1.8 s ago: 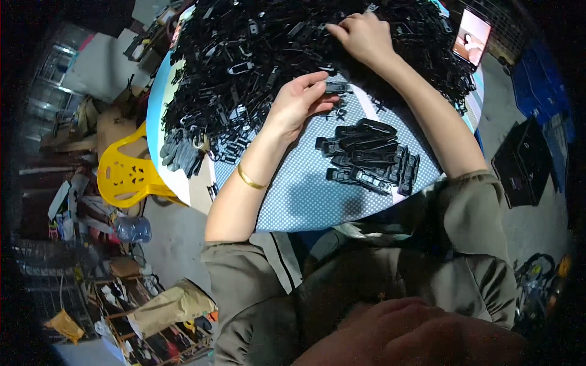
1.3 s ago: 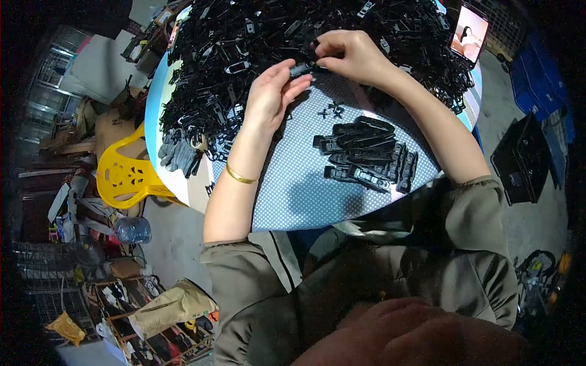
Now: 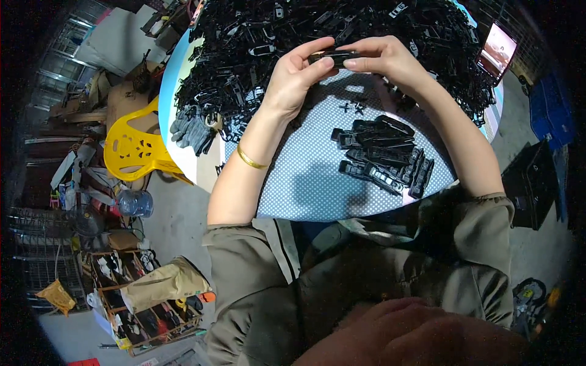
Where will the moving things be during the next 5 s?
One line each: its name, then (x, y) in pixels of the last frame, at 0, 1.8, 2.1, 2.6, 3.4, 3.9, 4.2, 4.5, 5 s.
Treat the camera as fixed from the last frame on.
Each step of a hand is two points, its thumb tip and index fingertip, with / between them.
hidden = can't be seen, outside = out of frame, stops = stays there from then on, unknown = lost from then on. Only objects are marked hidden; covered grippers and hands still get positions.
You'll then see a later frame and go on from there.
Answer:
black plastic buckle: hidden hidden hidden (305, 49) (319, 55) (338, 64) (338, 65) (328, 66) (328, 55)
left hand: (331, 60)/(331, 43) (322, 65)/(315, 58) (319, 62)/(315, 58) (311, 50)/(310, 40) (308, 57)/(314, 50) (324, 58)/(336, 58) (325, 57)/(338, 56) (321, 54)/(335, 47) (310, 51)/(319, 47)
right hand: (347, 66)/(340, 52) (388, 60)/(376, 55) (337, 77)/(326, 64) (339, 89)/(347, 79) (356, 55)/(342, 34) (350, 59)/(341, 53) (353, 65)/(341, 57) (349, 67)/(333, 58) (370, 67)/(356, 59)

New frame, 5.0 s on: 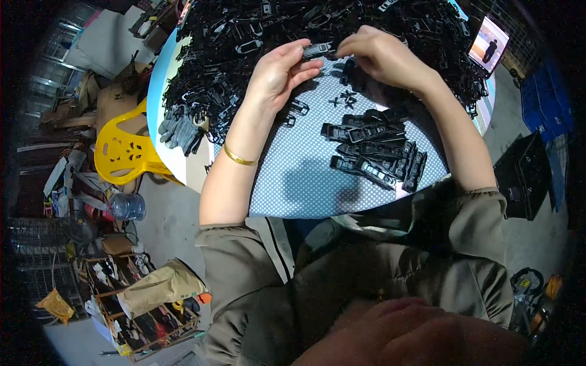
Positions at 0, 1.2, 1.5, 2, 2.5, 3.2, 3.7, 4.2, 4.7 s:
black plastic buckle: (317, 49) (339, 71) (339, 68) (333, 55) (325, 52) (383, 125) (390, 108) stops
black plastic buckle: hidden hidden hidden hidden hidden hidden hidden (293, 39) (318, 63)
left hand: (298, 45)/(308, 41) (332, 67)/(340, 63) (327, 68)/(334, 61) (318, 59)/(325, 50) (314, 48)/(318, 40) (375, 135)/(384, 117) (287, 47)/(283, 44) (295, 45)/(285, 37) (324, 67)/(323, 55)
right hand: (360, 61)/(345, 52) (354, 65)/(339, 52) (352, 60)/(336, 36) (345, 51)/(330, 30) (341, 49)/(333, 26) (360, 58)/(356, 50) (387, 54)/(382, 38) (366, 64)/(365, 59) (370, 64)/(364, 51)

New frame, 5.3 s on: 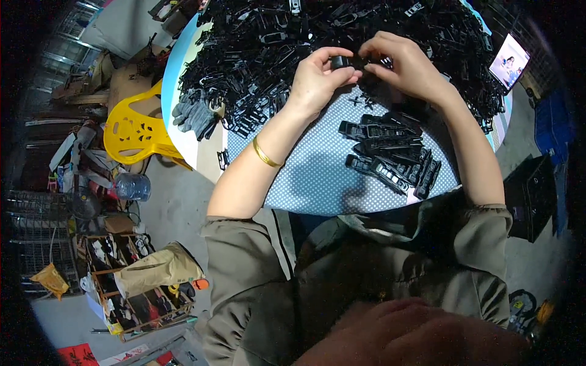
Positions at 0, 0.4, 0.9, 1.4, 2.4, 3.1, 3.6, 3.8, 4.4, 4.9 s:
black plastic buckle: (345, 63) (339, 55) (343, 61) (344, 56) (344, 57) (347, 56) (343, 60) (340, 54) (385, 99) (379, 120)
left hand: (352, 69)/(349, 54) (337, 62)/(331, 48) (345, 68)/(341, 53) (344, 64)/(341, 47) (339, 54)/(337, 39) (340, 61)/(336, 47) (349, 65)/(337, 47) (340, 58)/(332, 41) (376, 103)/(380, 85) (324, 39)/(314, 30)
right hand: (373, 66)/(364, 51) (369, 47)/(375, 43) (368, 46)/(371, 45) (362, 52)/(365, 57) (367, 57)/(382, 56) (363, 49)/(376, 58) (356, 57)/(363, 59) (362, 50)/(364, 47) (373, 55)/(364, 49) (370, 69)/(364, 58)

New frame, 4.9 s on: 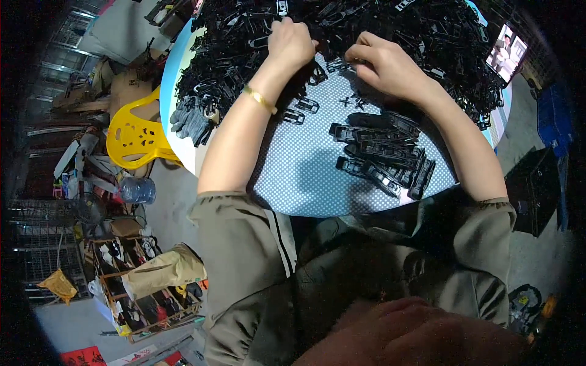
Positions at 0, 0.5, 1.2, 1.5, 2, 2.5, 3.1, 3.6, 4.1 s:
left hand: (315, 40)/(304, 31) (321, 21)/outside (361, 4)/outside (361, 7)/outside (347, 9)/outside outside (355, 7)/outside (334, 41)/(334, 26) (330, 55)/(330, 36)
right hand: (360, 67)/(353, 57) (366, 34)/(360, 25) (393, 16)/(390, 1) (400, 9)/outside (396, 12)/outside (396, 13)/outside (389, 15)/outside (361, 39)/(356, 22) (361, 43)/(356, 27)

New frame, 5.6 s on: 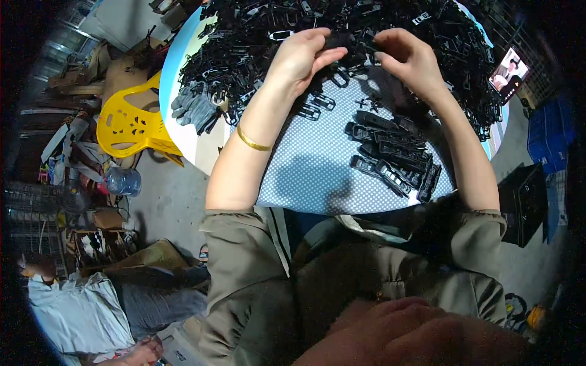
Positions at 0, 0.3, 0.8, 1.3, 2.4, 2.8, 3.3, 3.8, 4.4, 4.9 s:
bunch of assembled black buckles: (396, 154) (396, 154) (396, 154) (396, 154) (419, 211) hidden hidden hidden hidden hidden
black plastic buckle: (337, 42) (358, 55) (361, 56) (361, 51) (388, 137) (388, 137) hidden hidden hidden hidden
left hand: (322, 36)/(327, 31) (347, 48)/(357, 47) (360, 52)/(358, 42) (363, 53)/(366, 38) (409, 224)/(428, 218) (396, 251)/(406, 249) (404, 213)/(421, 205) (411, 225)/(425, 211) (364, 62)/(361, 57) (348, 82)/(357, 65)
right hand: (377, 58)/(375, 42) (381, 63)/(373, 46) (377, 68)/(369, 45) (380, 64)/(371, 51) (423, 232)/(442, 196) (433, 226)/(435, 215) (438, 80)/(441, 62) (334, 26)/(358, 21) (394, 63)/(388, 48) (395, 119)/(397, 81)

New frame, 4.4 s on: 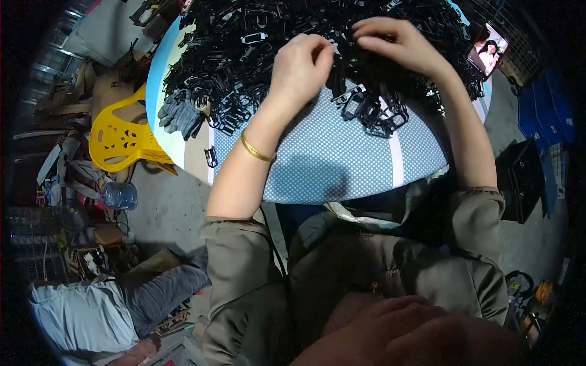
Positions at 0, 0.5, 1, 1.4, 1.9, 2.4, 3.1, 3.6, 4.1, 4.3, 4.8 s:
black plastic buckle: hidden hidden hidden (303, 44) (320, 38) (336, 47) (328, 51) (305, 34) (317, 42) (326, 50) (337, 51)
small buckle insert: hidden hidden hidden (356, 58) (347, 41) (344, 45) hidden hidden hidden hidden hidden
black buckle frame: hidden hidden hidden hidden hidden hidden hidden (332, 71) (348, 44) (349, 50) (349, 52)
left hand: (335, 54)/(332, 50) (324, 75)/(332, 58) (332, 68)/(336, 60) (298, 29)/(306, 30) (310, 35)/(317, 34) (323, 46)/(331, 41) (331, 49)/(329, 37) (292, 36)/(292, 29) (302, 42)/(305, 36) (311, 45)/(314, 40) (318, 46)/(328, 39)
right hand: (365, 51)/(359, 38) (373, 106)/(371, 69) (362, 38)/(361, 21) (364, 82)/(357, 75) (349, 44)/(338, 27) (346, 49)/(339, 35) (342, 56)/(335, 37) (347, 65)/(346, 57) (350, 52)/(344, 31) (350, 56)/(343, 36) (345, 43)/(348, 45)

